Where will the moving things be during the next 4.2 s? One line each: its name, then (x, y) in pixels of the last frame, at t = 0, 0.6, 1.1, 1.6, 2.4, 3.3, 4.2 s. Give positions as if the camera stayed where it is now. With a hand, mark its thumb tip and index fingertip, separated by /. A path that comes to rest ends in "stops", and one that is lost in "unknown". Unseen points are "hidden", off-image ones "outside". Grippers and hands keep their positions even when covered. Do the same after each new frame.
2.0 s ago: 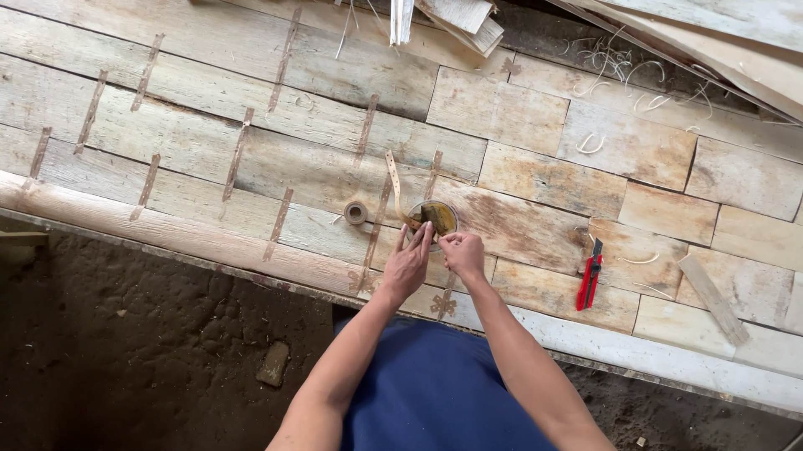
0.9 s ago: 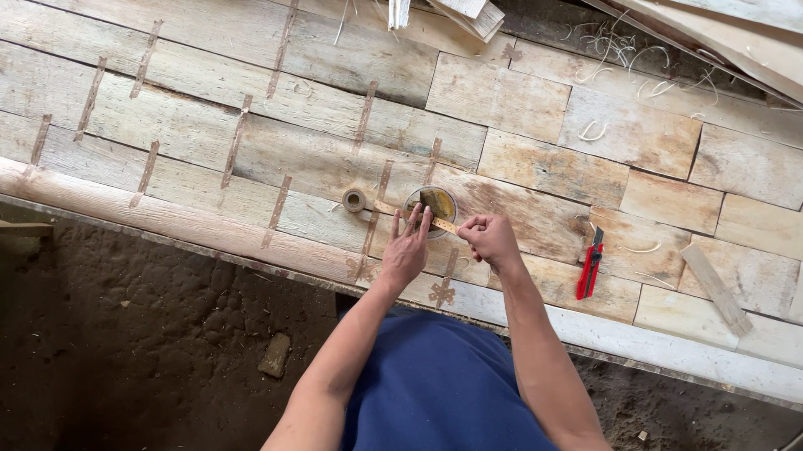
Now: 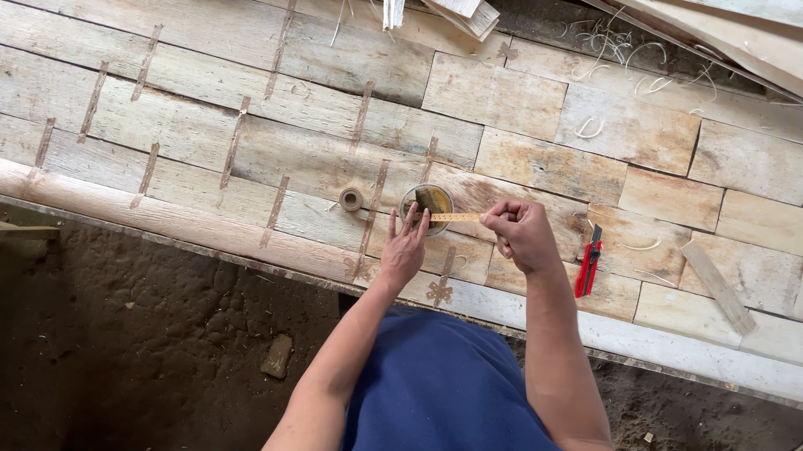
long perforated brown tape strip: (449, 218) (497, 198) (497, 204) (495, 212) (489, 189) (485, 187) (482, 171)
left hand: (416, 248)/(427, 210) (422, 249)/(426, 213) (489, 205)/(496, 190) (498, 209)/(504, 195) (490, 188)/(474, 158) (445, 198)/(451, 169) (444, 216)/(454, 184)
right hand: (483, 222)/(486, 219) (527, 204)/(524, 203) (512, 218)/(516, 219) (511, 215)/(517, 216) (510, 191)/(518, 178) (517, 180)/(520, 175) (522, 126)/(525, 121)

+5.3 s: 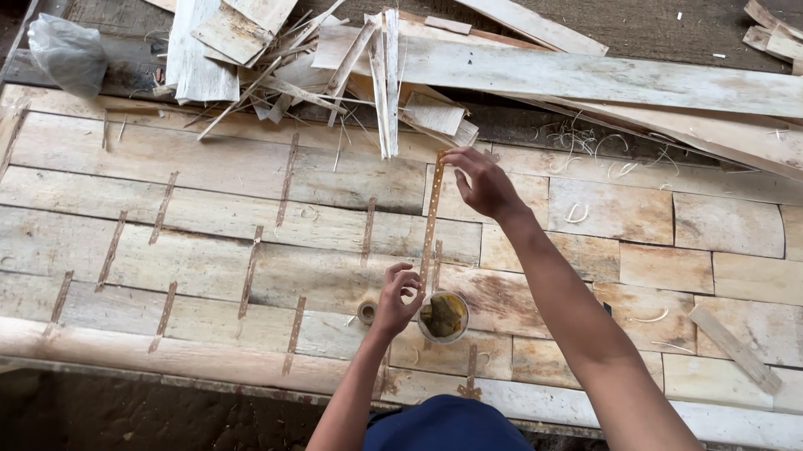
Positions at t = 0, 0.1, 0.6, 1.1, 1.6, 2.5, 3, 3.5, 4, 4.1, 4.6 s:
long perforated brown tape strip: (432, 218) (428, 213) (420, 196) stops
left hand: (422, 294)/(419, 280) (420, 285)/(417, 275) (417, 264)/(414, 252) (415, 251)/(417, 240) stops
right hand: (456, 171)/(443, 163) (451, 170)/(438, 161) (442, 162)/(424, 152) (440, 157)/(424, 148) (440, 156)/(425, 147) (446, 157)/(426, 145) (446, 159)/(427, 145) (446, 162)/(427, 147) (444, 163)/(427, 147) stops

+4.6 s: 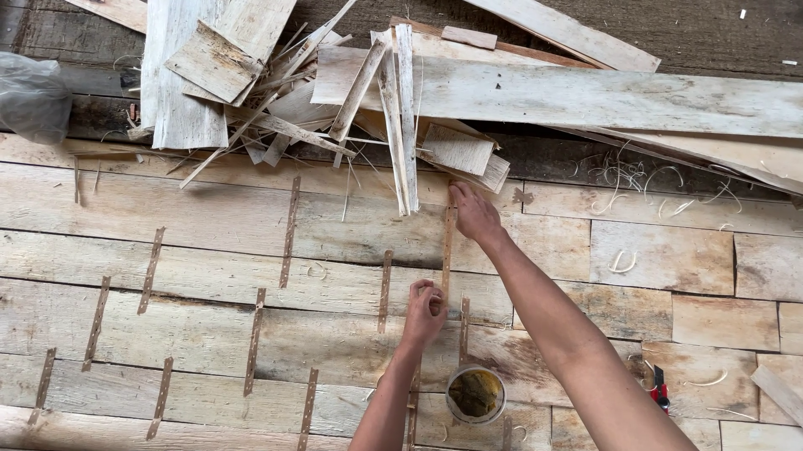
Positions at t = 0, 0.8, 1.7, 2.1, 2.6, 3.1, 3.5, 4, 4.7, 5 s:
left hand: (446, 311)/(441, 299) (446, 310)/(440, 299) (448, 312)/(441, 299) (448, 311)/(442, 299) (450, 313)/(443, 299) (451, 312)/(442, 301) (450, 311)/(440, 301) (442, 313)/(434, 305) (434, 342)/(441, 314) (435, 341)/(442, 311)
right hand: (469, 216)/(449, 189) (469, 215)/(450, 191) (471, 237)/(450, 212) (466, 231)/(447, 207) (460, 245)/(443, 220) (458, 261)/(443, 237) (458, 277)/(441, 253) (444, 308)/(437, 279) (475, 313)/(454, 296) (464, 322)/(439, 297)

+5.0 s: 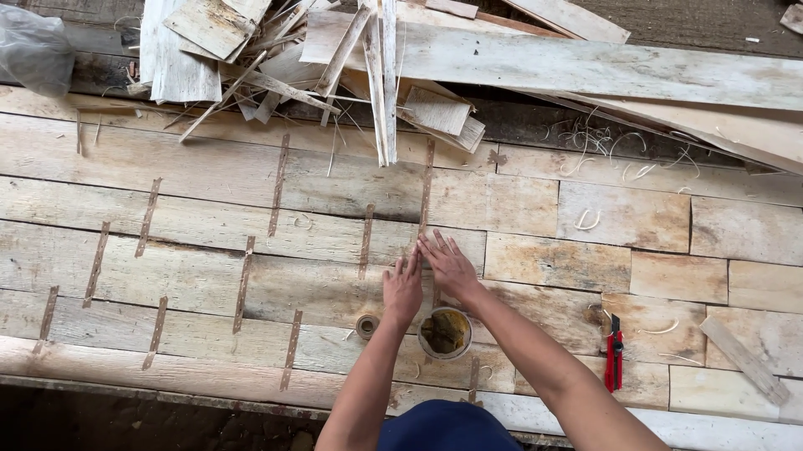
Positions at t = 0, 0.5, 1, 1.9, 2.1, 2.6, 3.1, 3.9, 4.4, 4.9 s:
round plastic cup with wet sponge: (444, 333) (444, 333) (444, 333) (444, 333) (444, 333) (444, 333) (444, 333) (446, 335) (448, 341) (450, 351)
left hand: (412, 284)/(419, 259) (418, 279)/(422, 251) (419, 258)/(423, 236) (423, 258)/(424, 229) (422, 258)/(424, 229) (421, 261)/(426, 229) (431, 263)/(429, 235) (399, 339)/(391, 359) (376, 377)/(376, 373) (356, 357)/(372, 322)
right hand: (438, 264)/(416, 242) (433, 253)/(416, 234) (424, 211)/(424, 190) (413, 166)/(424, 145) (414, 157)/(426, 139) (415, 190)/(422, 171) (421, 232)/(422, 216) (472, 313)/(467, 314) (471, 339)/(471, 330) (475, 345)/(474, 337)

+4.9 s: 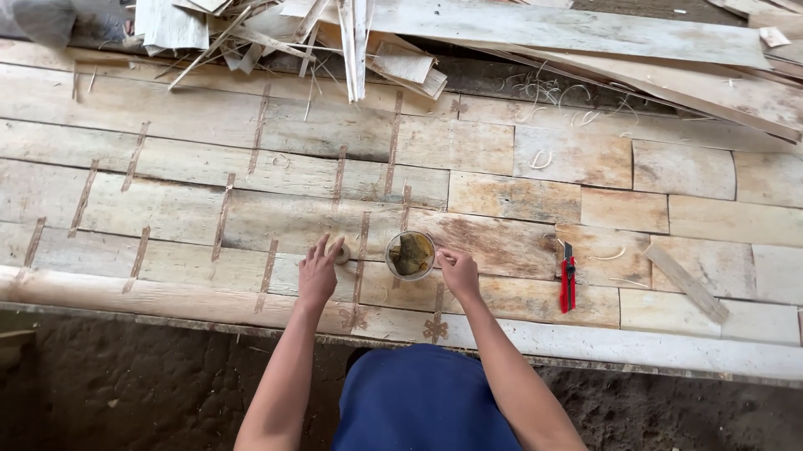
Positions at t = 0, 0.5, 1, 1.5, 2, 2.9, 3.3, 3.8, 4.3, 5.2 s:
roll of brown tape: (339, 253) (340, 251) (352, 250) (369, 258) (380, 261) (368, 260) (371, 259) (375, 258) (371, 263) (336, 259)
round plastic cup with wet sponge: (410, 254) (406, 255) (396, 242) stops
left hand: (326, 273)/(342, 242) (337, 266)/(346, 246) (369, 259)/(360, 242) (377, 264)/(386, 253) (387, 253)/(389, 263) (375, 254)/(376, 264) (384, 259)/(386, 266) (384, 260)/(388, 252) (381, 253)/(386, 245) (346, 253)/(329, 238)
right hand: (435, 255)/(435, 252) (421, 257)/(417, 256) (394, 265)/(391, 269) (379, 260)/(385, 256) (393, 256)/(397, 256) (426, 242)/(432, 243) (382, 259)/(381, 253) (385, 263)/(385, 260) (385, 256)/(383, 253) (415, 237)/(419, 236)

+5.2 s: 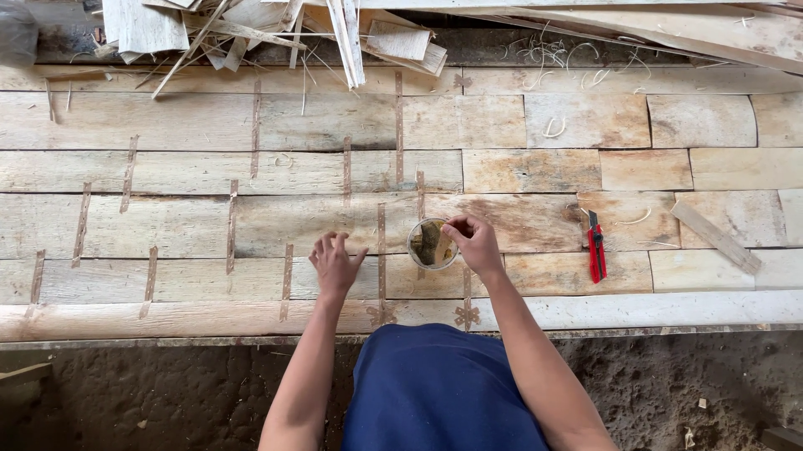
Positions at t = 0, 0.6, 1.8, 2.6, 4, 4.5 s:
roll of brown tape: (360, 259) (338, 259) stops
round plastic cup with wet sponge: (433, 243) (436, 243) (445, 268) stops
short perforated brown tape strip: (442, 246) (438, 243) (428, 267) (419, 266) stops
left hand: (367, 251)/(347, 238) (419, 254)/(413, 257) (437, 298)/(434, 301) (449, 309)/(451, 277) (456, 318)/(457, 278) (453, 311)/(451, 274)
right hand: (443, 227)/(447, 225) (468, 239)/(471, 236) (455, 283)/(465, 281) (457, 286)/(454, 287) stops

